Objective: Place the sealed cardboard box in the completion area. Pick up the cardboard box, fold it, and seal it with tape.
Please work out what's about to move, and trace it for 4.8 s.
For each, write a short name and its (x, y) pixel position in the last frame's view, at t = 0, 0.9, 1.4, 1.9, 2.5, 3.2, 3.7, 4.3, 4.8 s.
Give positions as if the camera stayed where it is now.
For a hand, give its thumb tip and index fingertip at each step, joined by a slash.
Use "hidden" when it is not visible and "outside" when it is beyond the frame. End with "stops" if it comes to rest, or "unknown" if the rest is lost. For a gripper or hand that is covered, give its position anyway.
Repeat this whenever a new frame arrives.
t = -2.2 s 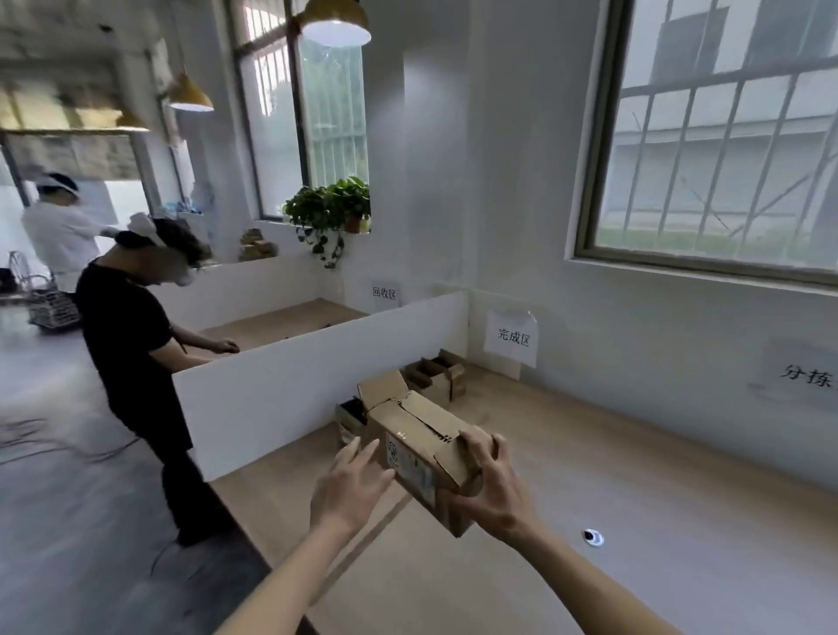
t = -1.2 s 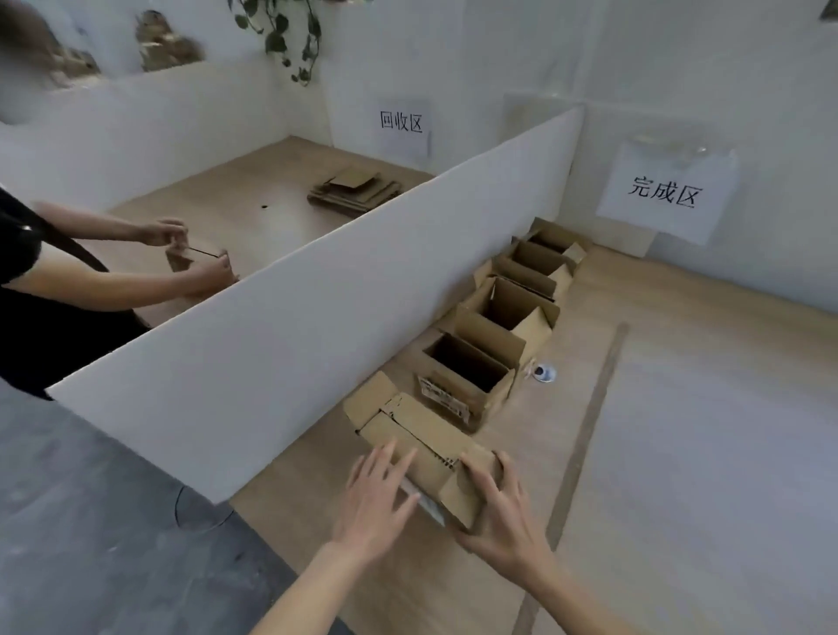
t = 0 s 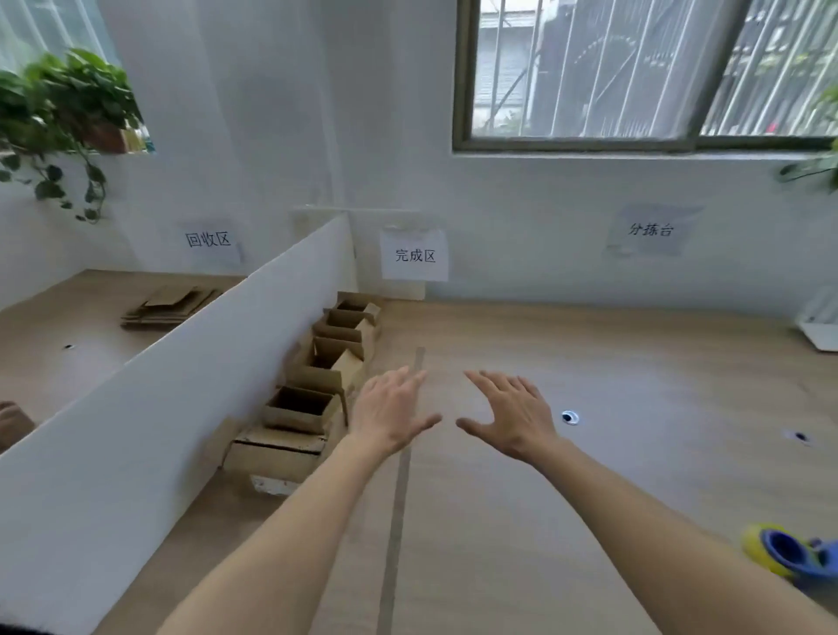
left hand: (444, 410)/(424, 364) outside outside outside outside outside outside outside outside
right hand: (457, 417)/(468, 366) outside outside outside outside outside outside outside outside

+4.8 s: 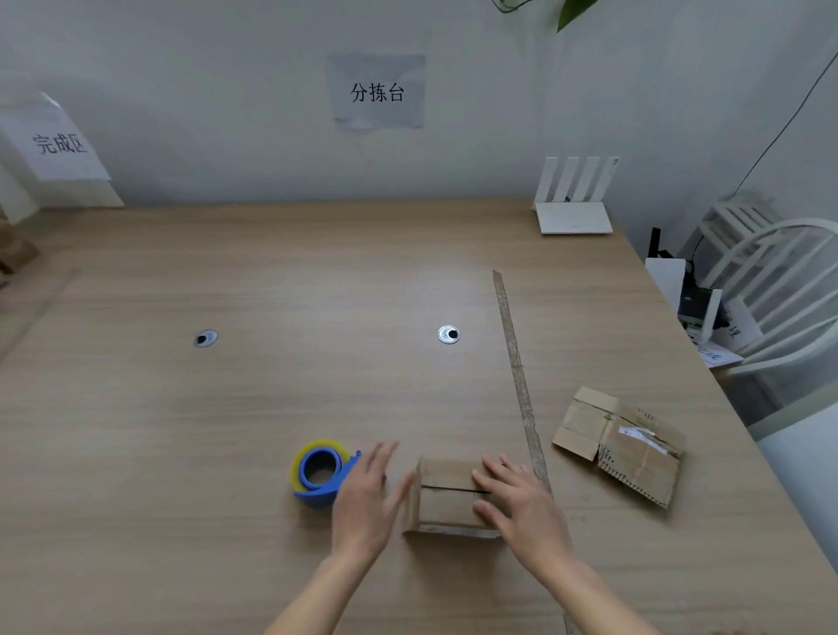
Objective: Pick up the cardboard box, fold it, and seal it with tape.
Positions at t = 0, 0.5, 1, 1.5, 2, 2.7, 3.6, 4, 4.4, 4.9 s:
cardboard box with white label: (453, 498) (449, 508) (462, 512) (486, 518) (488, 513) (488, 513) (488, 513) (485, 505) (464, 506) (465, 504)
blue tape dispenser: (323, 474) (336, 474) (402, 519) (428, 517) (428, 510) (436, 507) (430, 506) (430, 507) (354, 495) (371, 515)
left hand: (413, 473)/(395, 438) (368, 475)/(353, 441) (429, 511)/(426, 477) (468, 507)/(454, 479) (470, 498)/(444, 484) (480, 499)/(443, 491) (476, 491)/(444, 488) (476, 495)/(445, 489) (395, 480)/(356, 478) (409, 498)/(374, 503)
right hand: (473, 504)/(470, 470) (476, 522)/(468, 489) (479, 521)/(466, 486) (480, 498)/(461, 500) (507, 501)/(505, 499) (537, 494)/(532, 494) (516, 496)/(515, 494) (489, 490)/(511, 494) stops

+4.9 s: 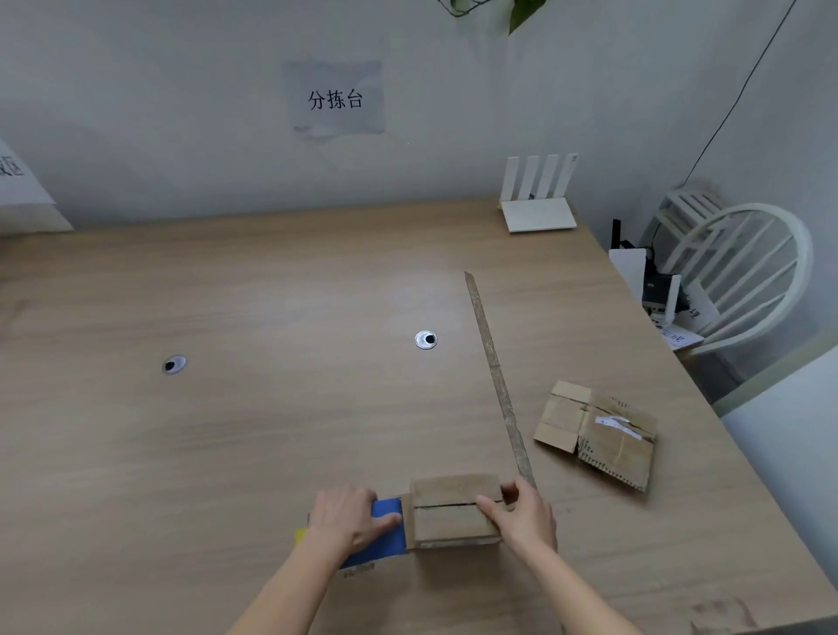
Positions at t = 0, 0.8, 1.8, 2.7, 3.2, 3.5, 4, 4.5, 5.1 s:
cardboard box with white label: (453, 511) (432, 498) (416, 490) (416, 490) (416, 490) (416, 490) (409, 473) stops
blue tape dispenser: (360, 532) (327, 502) (336, 497) (335, 535) (345, 522) (349, 517) (344, 529) (356, 531) (354, 535)
left hand: (397, 512)/(362, 520) (352, 511)/(345, 469) (351, 507)/(344, 465) (362, 512)/(342, 496) (372, 500)/(346, 489) (375, 498)/(346, 492) (363, 509)/(347, 497) (382, 507)/(352, 509) (383, 504)/(356, 512)
right hand: (477, 498)/(500, 498) (453, 458)/(456, 424) (371, 475)/(361, 457) (458, 504)/(457, 505) (459, 507)/(459, 507) (449, 506)/(475, 483) (405, 500)/(429, 457) (402, 501)/(425, 457) (400, 506)/(421, 456)

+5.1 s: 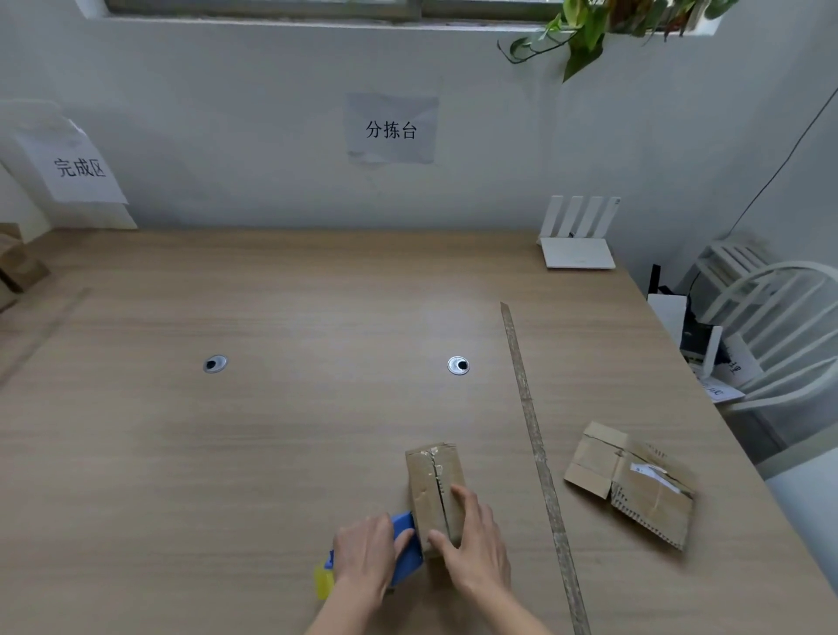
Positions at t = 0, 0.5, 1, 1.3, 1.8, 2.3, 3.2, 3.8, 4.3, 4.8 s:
cardboard box with white label: (436, 495) (427, 495) (456, 510) (464, 494) (464, 504) (463, 516) (463, 516) (463, 516) (463, 516) (462, 497)
blue tape dispenser: (380, 555) (341, 552) (322, 553) (319, 558) (319, 558) (326, 556) (393, 510) (384, 544) (400, 540) (407, 539)
left hand: (410, 526)/(382, 532) (376, 532)/(357, 506) (378, 553)/(346, 507) (442, 516)/(435, 470) (452, 535)/(446, 494) (370, 570)/(346, 512) (413, 492)/(407, 456) (413, 522)/(401, 496) (426, 521)/(406, 506) (429, 518)/(411, 504)
right hand: (430, 530)/(454, 482) (418, 540)/(449, 481) (527, 523)/(482, 481) (478, 524)/(496, 488) (478, 529)/(478, 480) (477, 524)/(478, 483) (437, 469)/(431, 469) (533, 535)/(530, 539) (501, 542)/(500, 541) (435, 525)/(504, 485)

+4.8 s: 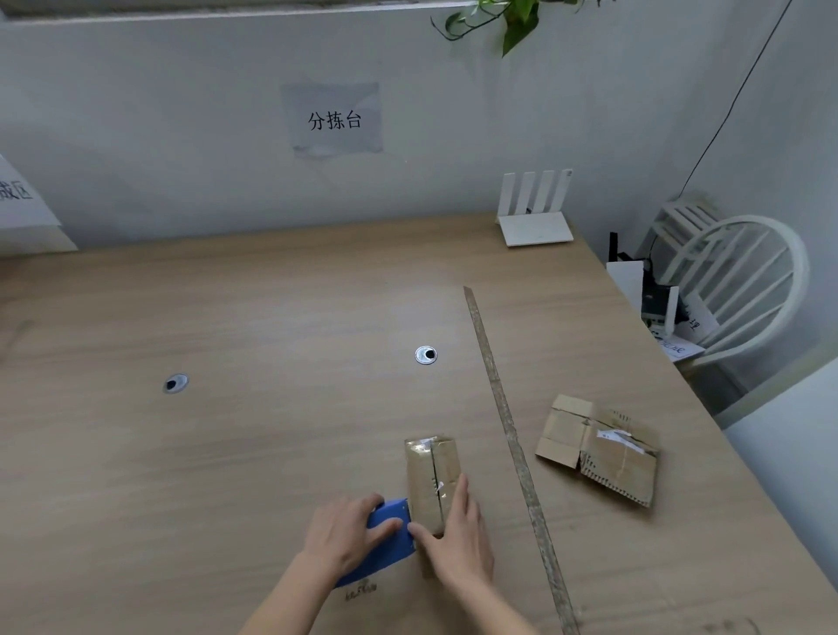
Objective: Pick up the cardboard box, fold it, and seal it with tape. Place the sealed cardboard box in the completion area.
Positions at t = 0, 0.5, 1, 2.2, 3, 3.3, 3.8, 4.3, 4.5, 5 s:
cardboard box with white label: (433, 487) (429, 487) (429, 491) (459, 330) (395, 298) (214, 369) outside outside outside outside
blue tape dispenser: (376, 539) (363, 542) (350, 531) (359, 521) stops
left hand: (398, 515)/(382, 502) (391, 525)/(368, 521) (382, 515)/(368, 492) (423, 362)/(438, 346) (410, 315)/(326, 253) (214, 396)/(132, 316) outside outside outside outside
right hand: (405, 520)/(472, 471) (411, 528)/(467, 470) (410, 531)/(467, 472) (439, 357)/(487, 317) (452, 333)/(457, 180) (289, 406)/(233, 225) outside outside outside outside

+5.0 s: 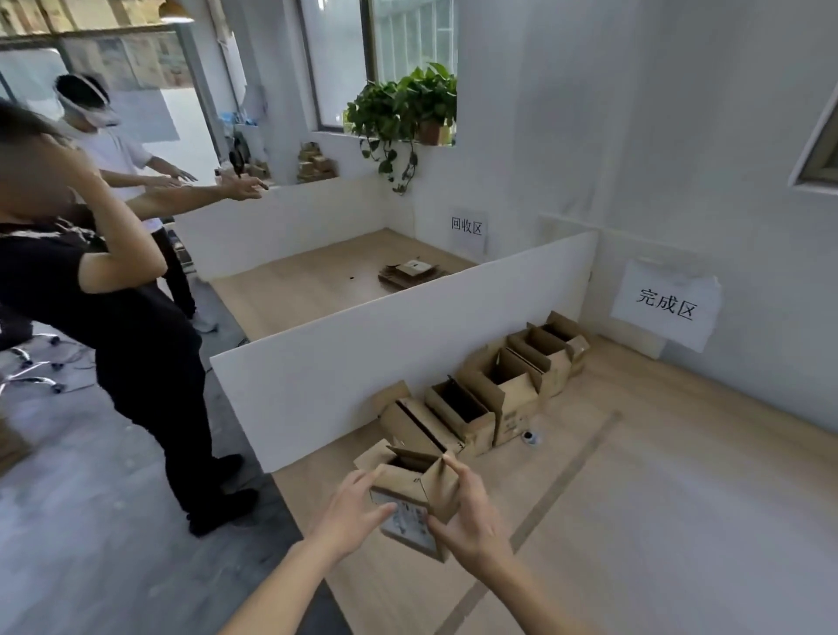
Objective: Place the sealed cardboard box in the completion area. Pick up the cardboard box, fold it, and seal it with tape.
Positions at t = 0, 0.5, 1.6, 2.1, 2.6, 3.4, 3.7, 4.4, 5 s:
cardboard box with white label: (411, 498) (363, 441) (367, 449) (367, 449) hidden hidden hidden hidden hidden
left hand: (394, 503)/(384, 464) (359, 453)/(367, 427) (406, 428)/(418, 397) outside unknown
right hand: (424, 516)/(446, 455) (362, 468)/(396, 435) (426, 449)/(453, 419) outside unknown

